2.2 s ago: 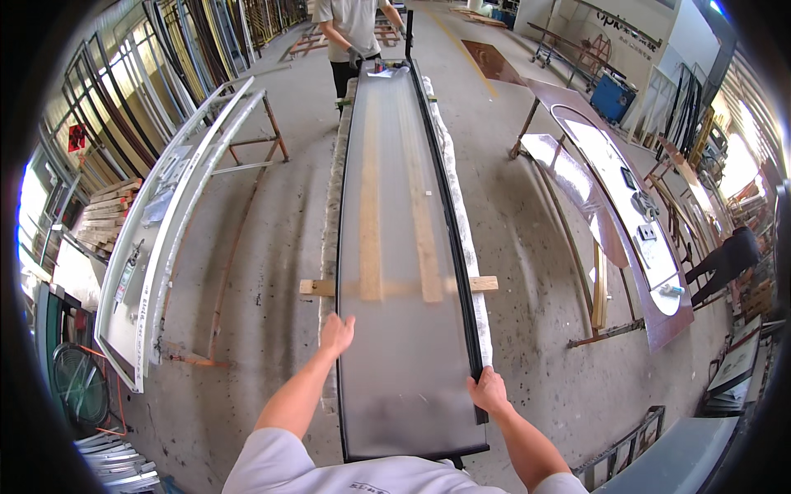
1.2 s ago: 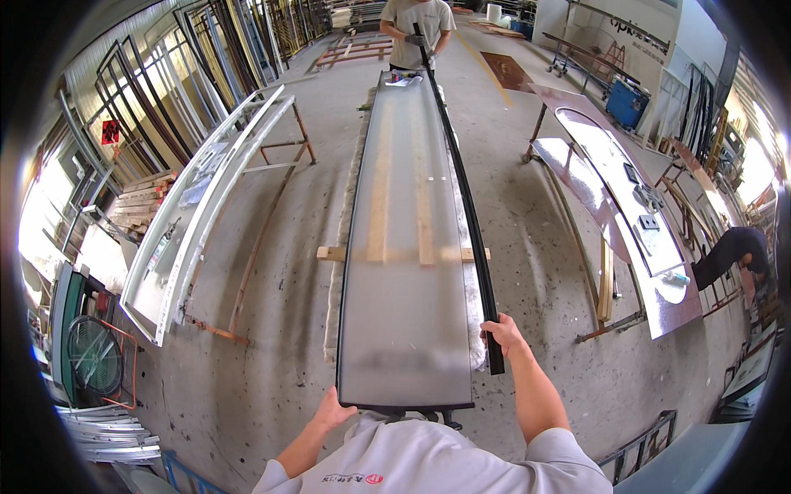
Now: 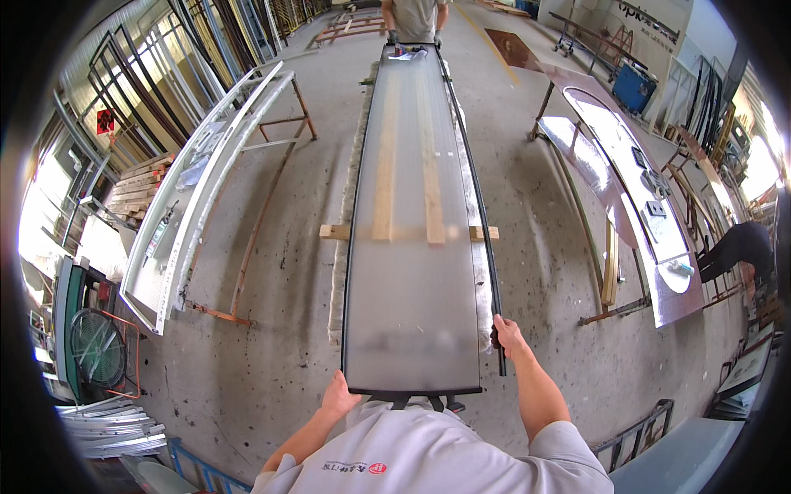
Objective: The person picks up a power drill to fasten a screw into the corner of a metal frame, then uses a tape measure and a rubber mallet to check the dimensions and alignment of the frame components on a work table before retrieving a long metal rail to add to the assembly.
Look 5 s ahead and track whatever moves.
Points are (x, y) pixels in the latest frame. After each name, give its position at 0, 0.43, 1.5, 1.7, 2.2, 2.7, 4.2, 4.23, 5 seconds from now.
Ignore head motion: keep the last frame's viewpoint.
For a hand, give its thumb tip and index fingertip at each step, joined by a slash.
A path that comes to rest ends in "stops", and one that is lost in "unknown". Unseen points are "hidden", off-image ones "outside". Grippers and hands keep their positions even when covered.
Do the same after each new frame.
long black metal frame rail: (478, 191) (478, 197) (477, 271) (477, 273) (474, 276) (474, 278) (477, 297) (477, 297) (470, 292)
left hand: (359, 396)/(341, 376) (358, 397)/(340, 377) (349, 398)/(333, 371) (349, 397)/(332, 371) (349, 399)/(331, 371) (346, 402)/(345, 398) (428, 394)/(434, 391) stops
right hand: (496, 316)/(493, 329) (492, 322)/(490, 335) (474, 333)/(481, 344) (473, 333)/(480, 341) (471, 329)/(476, 340) (469, 326)/(473, 347) (470, 326)/(472, 337) (470, 326)/(472, 338) (466, 325)/(465, 339)

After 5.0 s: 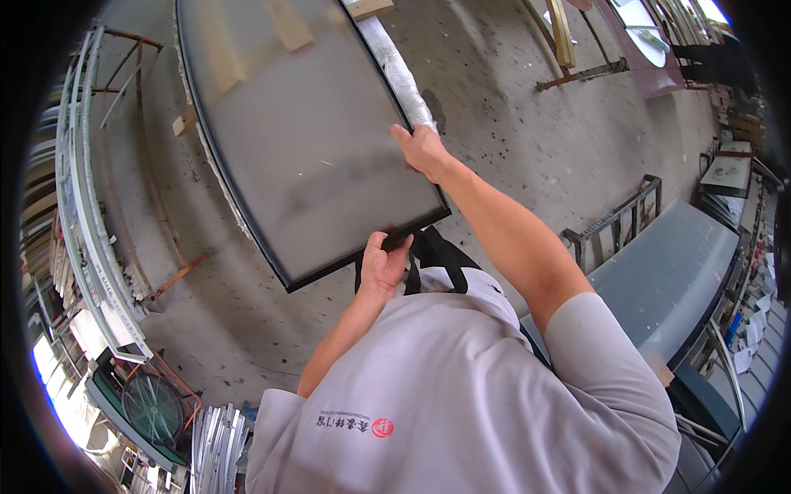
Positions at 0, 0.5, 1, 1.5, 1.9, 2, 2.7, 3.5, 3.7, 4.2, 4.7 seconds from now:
long black metal frame rail: (384, 84) (377, 67) (373, 69) (388, 81) stops
blue and black cordless drill: hidden hidden hidden (425, 199) (425, 199) (425, 199) (425, 199) (527, 321) (536, 325) (534, 308) (512, 334)
left hand: (384, 232)/(389, 226) (318, 262)/(327, 252) (338, 264)/(346, 259) (320, 179)/(320, 170) (314, 180)/(315, 173) (315, 214)/(315, 210) (370, 301)/(369, 307) (503, 301)/(500, 310) (516, 303)/(514, 316) (501, 306)/(497, 315) (497, 210)/(501, 220)
right hand: (394, 127)/(403, 145) (422, 205)/(432, 183) (424, 215)/(424, 191) (483, 235)/(473, 245) (436, 250)/(427, 263) (422, 247)/(422, 253) (414, 216)/(414, 215) (503, 322)/(511, 314) (509, 323)/(529, 308) (504, 319)/(516, 302) (488, 335)/(509, 319)

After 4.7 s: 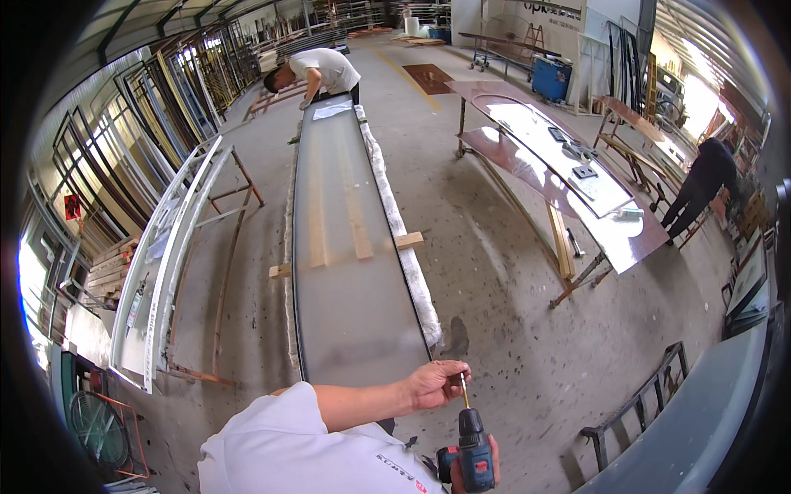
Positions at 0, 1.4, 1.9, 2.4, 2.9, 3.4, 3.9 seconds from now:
blue and black cordless drill: (472, 457) (452, 450) (454, 443) (455, 441) (465, 427) (465, 423) (469, 416)
silver screw: (462, 374) (409, 390) (404, 386) (400, 386) (407, 386) stops
left hand: (462, 364)/(464, 370) (422, 358)/(422, 357) (416, 344)/(408, 338) (416, 343)/(407, 335) (416, 345)/(409, 339) stops
right hand: (452, 457)/(471, 445) (420, 464)/(435, 446) (416, 458)/(434, 441) (423, 460)/(428, 444) (426, 452)/(438, 435) (429, 448)/(436, 434) (435, 443)/(438, 431)

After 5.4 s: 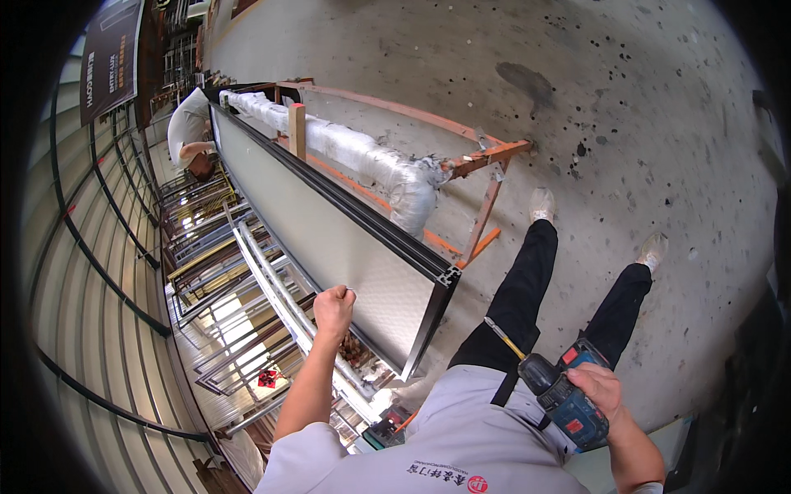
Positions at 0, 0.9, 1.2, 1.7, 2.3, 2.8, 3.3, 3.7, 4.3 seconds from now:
blue and black cordless drill: (566, 398) (546, 415) (555, 411) (564, 409) (556, 388) (549, 368) (555, 369) (556, 365) (553, 357)
silver screw: hidden (439, 328) (459, 328) (468, 326) (456, 304) (448, 293) (445, 306) (445, 316) (445, 313)
left hand: (350, 292)/(346, 299) (430, 321)/(438, 322) (447, 315)/(457, 319) (455, 309)/(465, 318) (449, 305)/(463, 305) (446, 301)/(459, 301) (397, 241)/(385, 239) (391, 251)/(385, 245) (391, 254)/(387, 245)
right hand: (560, 407)/(567, 374) (540, 421)/(540, 391) (548, 416)/(552, 387) (561, 408)/(559, 387) (554, 391)/(550, 361) (544, 377)/(542, 339) (548, 371)/(542, 345) (549, 365)/(541, 347) (546, 358)/(538, 342)

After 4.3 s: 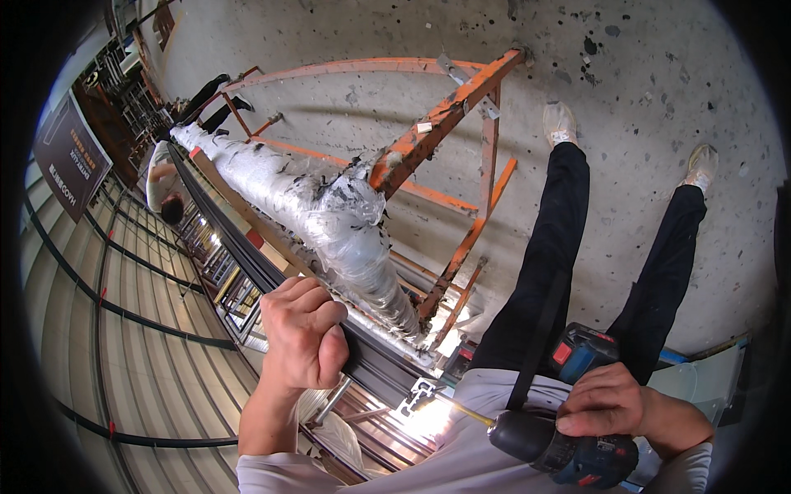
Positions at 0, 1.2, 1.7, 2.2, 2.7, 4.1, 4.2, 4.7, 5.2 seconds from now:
blue and black cordless drill: (572, 442) (608, 425) (650, 484) hidden hidden hidden hidden hidden (639, 156)
left hand: (341, 337)/(334, 324) (366, 278)/(357, 276) (483, 390)/(481, 372) (489, 317)/(476, 305) (502, 261)/(501, 254) (463, 92)/(499, 116) (504, 129)/(543, 150) (732, 210)/(730, 177) unknown
right hand: (569, 429)/(551, 433) (615, 396)/(600, 397) (736, 414)/(757, 371) unknown

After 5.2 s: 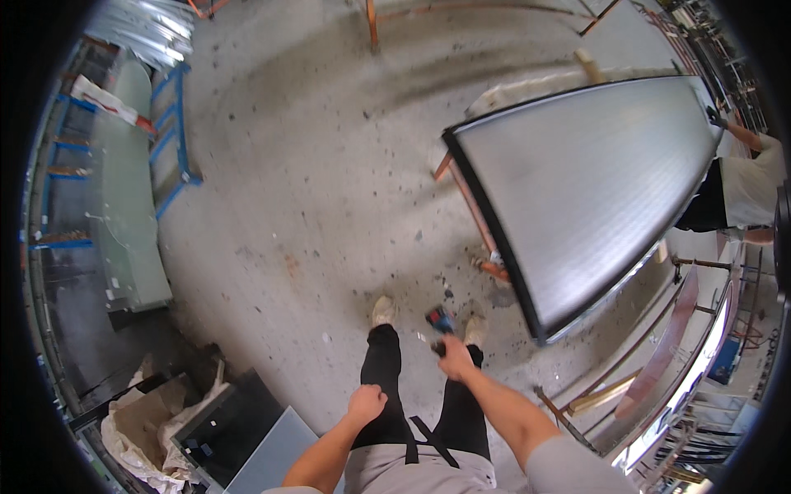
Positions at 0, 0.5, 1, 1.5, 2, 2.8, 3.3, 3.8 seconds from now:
blue and black cordless drill: (440, 326) (403, 273) (410, 267) (410, 267) (410, 267) hidden hidden hidden
left hand: (384, 395)/(378, 396) (384, 400)/(377, 395) (410, 371)/(407, 369) (468, 329)/(460, 326) (607, 277)/(599, 276) (673, 164)/(675, 168) (688, 237)/(682, 239) (690, 206)/(687, 207)
right hand: (442, 358)/(441, 344) (411, 281)/(413, 267) (444, 389)/(442, 383) (499, 426)/(500, 423) (593, 369)/(590, 365) (682, 317)/(677, 315) (726, 273)/(723, 269) (742, 233)/(739, 230)

